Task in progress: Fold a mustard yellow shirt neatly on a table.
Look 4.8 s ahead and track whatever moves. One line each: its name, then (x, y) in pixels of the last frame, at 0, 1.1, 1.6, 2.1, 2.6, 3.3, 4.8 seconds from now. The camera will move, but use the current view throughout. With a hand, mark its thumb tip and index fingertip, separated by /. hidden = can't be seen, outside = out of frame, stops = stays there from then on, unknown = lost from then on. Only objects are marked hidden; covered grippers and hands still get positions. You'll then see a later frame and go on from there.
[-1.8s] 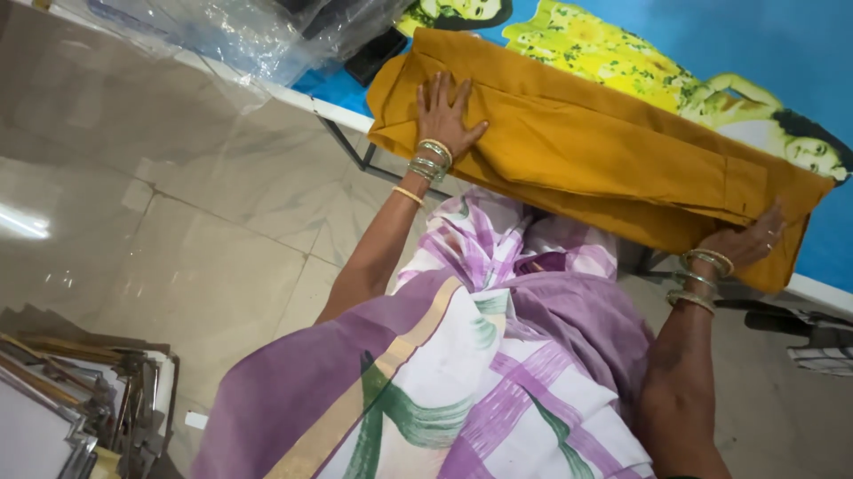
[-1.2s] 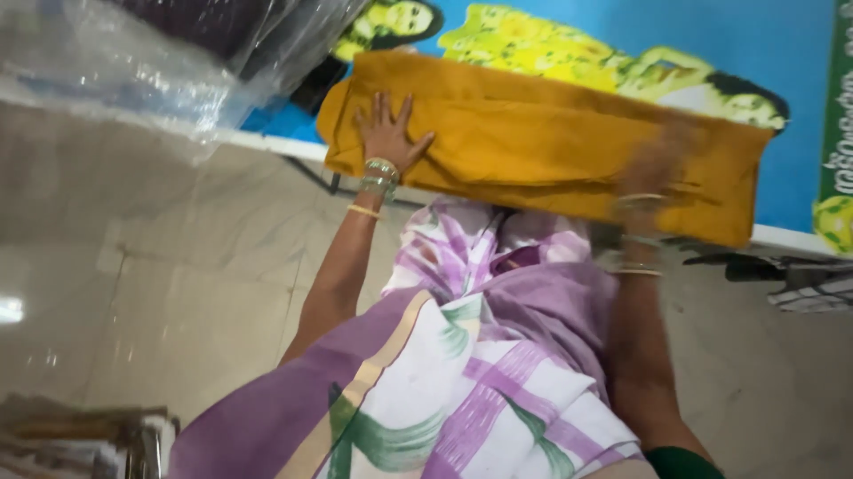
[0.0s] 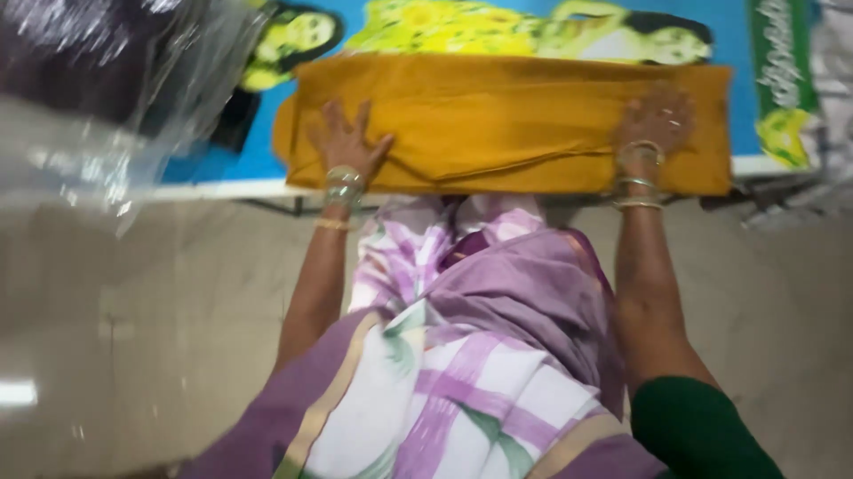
mustard yellow shirt: (507, 125) (525, 104) (532, 120) (533, 113) (518, 105) (522, 94) (466, 87)
left hand: (392, 137)/(363, 99) (377, 117)/(359, 81) (403, 138)/(370, 82) (398, 133)/(367, 77) (386, 118)/(359, 64) (588, 188)/(610, 142) (509, 89)/(493, 55)
right hand: (637, 99)/(666, 78) (643, 91)/(670, 72) (483, 120)/(495, 80) (683, 96)/(722, 70) (684, 104)/(757, 106) (714, 81)/(734, 60) (545, 88)/(558, 58)

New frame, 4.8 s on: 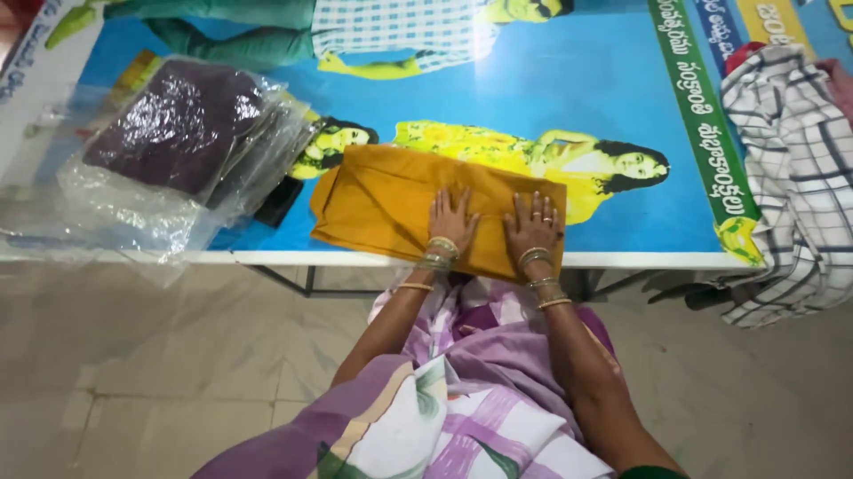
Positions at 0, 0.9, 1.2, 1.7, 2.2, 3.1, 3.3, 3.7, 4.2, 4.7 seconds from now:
left hand: (477, 214)/(464, 187) (473, 203)/(460, 197) (466, 200)/(463, 197) (469, 203)/(466, 201) (492, 212)/(481, 206) (467, 196)/(459, 179) (496, 217)/(489, 194) (489, 233)/(481, 209) (477, 187)/(465, 158) (484, 168)/(464, 159)
right hand: (508, 215)/(518, 192) (589, 219)/(583, 223) (595, 218)/(588, 221) (595, 221)/(591, 222) (597, 222)/(591, 225) (519, 213)/(536, 190) (520, 212)/(538, 190) (520, 210)/(535, 188) (505, 194)/(493, 202) (485, 207)/(482, 199)

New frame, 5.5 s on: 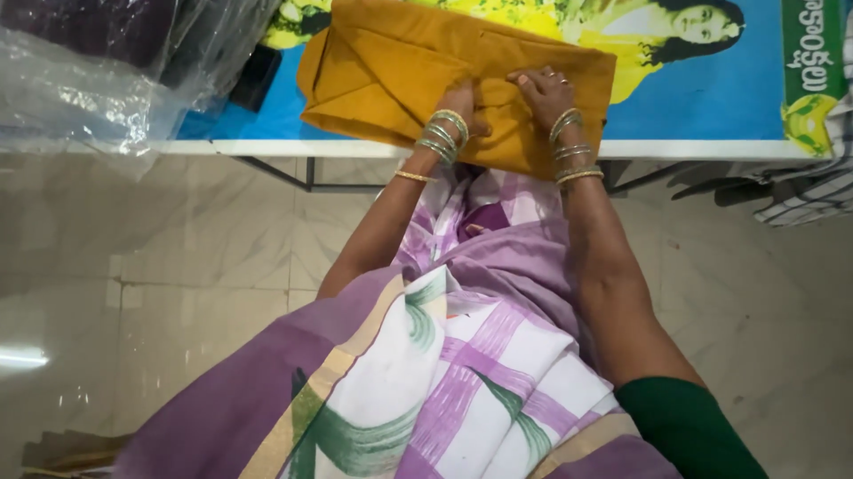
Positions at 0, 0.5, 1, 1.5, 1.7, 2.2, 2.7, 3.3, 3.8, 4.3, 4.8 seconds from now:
mustard yellow shirt: (457, 87) (458, 85) (455, 83) (456, 85) (456, 86) (453, 86) (449, 87) (452, 90) (458, 102) (509, 95) (451, 96)
left hand: (488, 129)/(473, 88) (485, 126)/(473, 106) (481, 128)/(466, 93) (486, 115)/(481, 93) (476, 105)/(477, 100) (480, 108)/(477, 90) (468, 107)/(476, 76) (500, 92)/(481, 44) (492, 93)/(471, 53) (535, 94)/(514, 58) (516, 38)/(529, 53)
right hand: (521, 78)/(513, 77) (505, 90)/(512, 70) (498, 91)/(514, 72) (493, 90)/(514, 70) (500, 83)/(514, 70) (507, 106)/(507, 71) (522, 65)/(503, 75) (524, 96)/(519, 85) (587, 113)/(634, 87) (652, 84)/(697, 39) (510, 76)/outside

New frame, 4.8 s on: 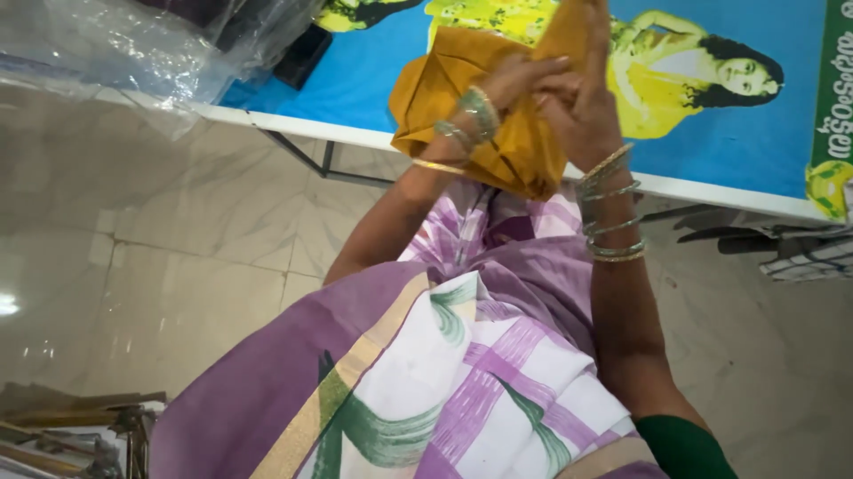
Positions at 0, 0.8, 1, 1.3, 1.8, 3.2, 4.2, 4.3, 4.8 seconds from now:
mustard yellow shirt: (490, 106) (478, 55) (478, 6) (520, 85) (518, 92) (521, 104) (521, 123) (517, 129) (512, 127)
left hand: (561, 61)/(569, 77) (448, 8)/outside (539, 30)/(576, 2) (494, 169)/(515, 156) (454, 127)/(442, 122) (460, 128)/(454, 125) (490, 156)/(491, 112) (492, 164)/(495, 123) (489, 174)/(488, 138)
right hand: (554, 96)/(610, 22) (562, 145)/(576, 124) (566, 145)/(580, 125) (600, 143)/(603, 127) (572, 122)/(586, 124) (576, 124)/(578, 122) (575, 138)/(598, 122) (586, 124)/(608, 114) (573, 70)/(582, 72)

